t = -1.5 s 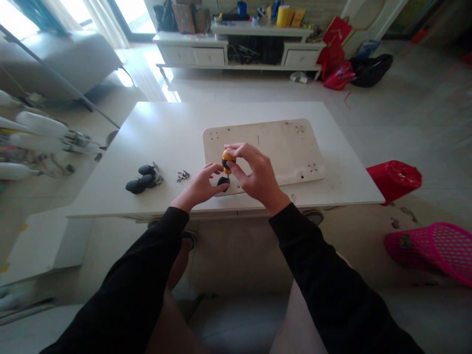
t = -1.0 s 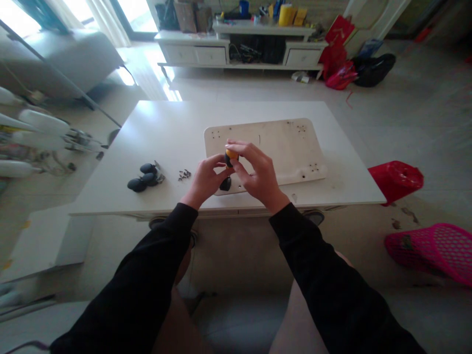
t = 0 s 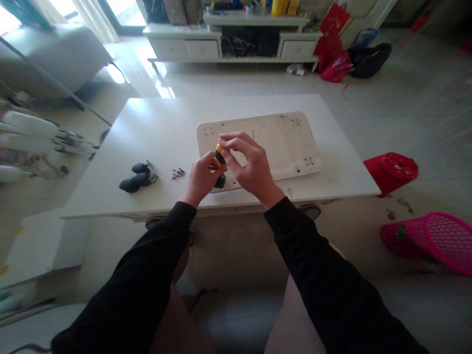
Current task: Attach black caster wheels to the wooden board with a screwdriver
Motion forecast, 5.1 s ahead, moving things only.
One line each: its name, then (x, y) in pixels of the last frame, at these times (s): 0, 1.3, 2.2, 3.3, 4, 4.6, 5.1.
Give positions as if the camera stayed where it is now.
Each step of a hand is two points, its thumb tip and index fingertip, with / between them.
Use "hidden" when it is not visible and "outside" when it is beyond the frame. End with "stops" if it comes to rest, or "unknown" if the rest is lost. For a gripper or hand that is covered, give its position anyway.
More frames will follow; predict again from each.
left hand: (225, 168)/(222, 166) (225, 169)/(221, 166) (224, 188)/(214, 179) (223, 191)/(224, 177) stops
right hand: (223, 152)/(218, 151) (220, 157)/(224, 157) (229, 155)/(232, 141) (236, 164)/(227, 152) (232, 156)/(217, 147) (230, 154)/(214, 145) (222, 156)/(213, 148)

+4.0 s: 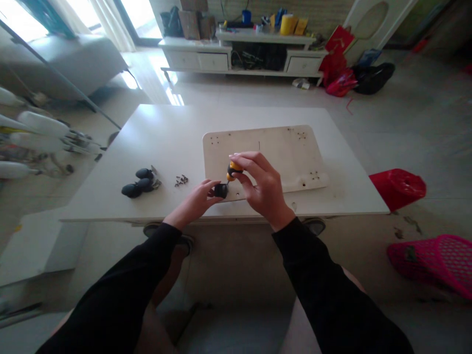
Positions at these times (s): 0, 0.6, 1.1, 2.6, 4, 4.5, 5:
right hand: (239, 170)/(225, 161) (237, 168)/(221, 159) (229, 170)/(220, 162) (232, 169)/(220, 161) (230, 167)/(227, 167) (226, 169)/(223, 170) (226, 170)/(225, 168)

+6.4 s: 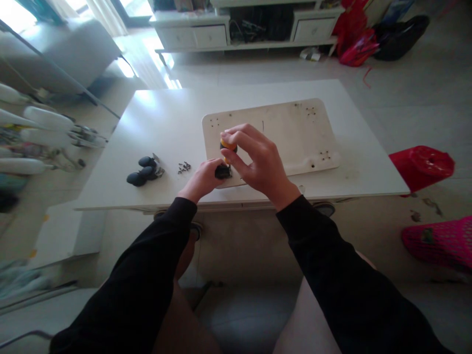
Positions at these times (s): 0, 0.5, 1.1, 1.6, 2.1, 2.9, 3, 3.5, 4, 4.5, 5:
yellow and black screwdriver: (229, 152) (231, 153) (231, 151) (231, 150) (232, 149) (235, 146) (235, 146) (243, 141) (248, 136) stops
left hand: (226, 177)/(228, 170) (223, 178)/(227, 171) (225, 177)/(226, 170) (226, 178)/(226, 172) (225, 178)/(227, 171) (223, 179)/(227, 172) (223, 179)/(227, 172) (223, 180)/(227, 172) (222, 180)/(227, 171) (224, 184)/(229, 168) (215, 183)/(225, 162)
right hand: (228, 151)/(220, 148) (236, 151)/(228, 146) (233, 150)/(222, 143) (230, 148)/(225, 144) (238, 151)/(223, 137) (241, 148)/(229, 131) (241, 148)/(229, 131) (243, 137)/(244, 118) (248, 133)/(249, 118) (249, 133)/(249, 116) (252, 133)/(254, 115)

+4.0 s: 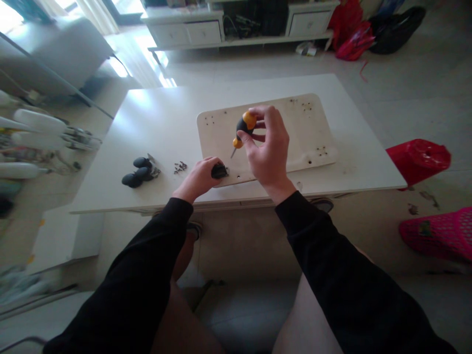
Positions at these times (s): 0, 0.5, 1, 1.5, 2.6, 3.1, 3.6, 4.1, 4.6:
yellow and black screwdriver: (242, 133) (242, 133) (243, 132) (250, 131) (254, 127) (257, 126) (246, 133) (248, 132) (243, 137)
small metal screw: hidden hidden hidden hidden (174, 169) (206, 159) (208, 164) (206, 162) (203, 163)
left hand: (218, 179)/(223, 169) (221, 183)/(225, 166) (211, 182)/(220, 161) (168, 174)/(171, 169) (174, 170)/(178, 170) (208, 162)/(207, 156) (209, 167)/(211, 155) (205, 164)/(207, 150) (199, 163)/(207, 152)
right hand: (241, 130)/(242, 114) (242, 130)/(242, 112) (246, 129)/(247, 110) (254, 131)/(259, 113) (259, 125)/(275, 108) (272, 114)/(297, 104) (258, 119)/(282, 106) (261, 119)/(285, 109) (253, 118)/(282, 116)

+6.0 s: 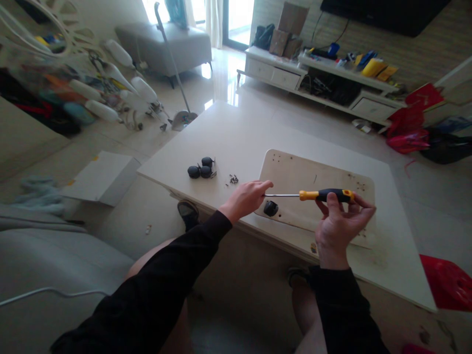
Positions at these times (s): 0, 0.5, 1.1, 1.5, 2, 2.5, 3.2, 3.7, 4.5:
yellow and black screwdriver: (311, 196) (320, 195) (309, 194) (308, 194) (306, 195) (293, 193) (290, 194) (290, 194) (282, 195)
left hand: (261, 194)/(271, 189) (259, 210)/(267, 203) (276, 235)/(282, 221) (276, 238)/(279, 218) (279, 237)/(280, 217) (280, 234)/(280, 218) (283, 234)/(282, 218) stops
right hand: (328, 194)/(354, 198) (332, 194)/(365, 198) (319, 194)/(350, 196) (316, 193)/(350, 196) (312, 195)/(348, 195) (295, 195)/(322, 186) (293, 195)/(318, 186) (292, 195)/(318, 186) (284, 202)/(303, 188)

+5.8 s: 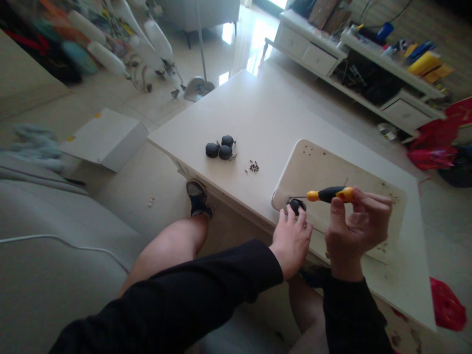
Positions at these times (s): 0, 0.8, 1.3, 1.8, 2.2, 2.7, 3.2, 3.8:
right hand: (329, 200)/(347, 194) (333, 203)/(353, 200) (327, 200)/(353, 195) (329, 201)/(352, 204) (329, 201)/(354, 203) (334, 203)/(359, 205) (332, 205)/(358, 202) (332, 206)/(358, 197)

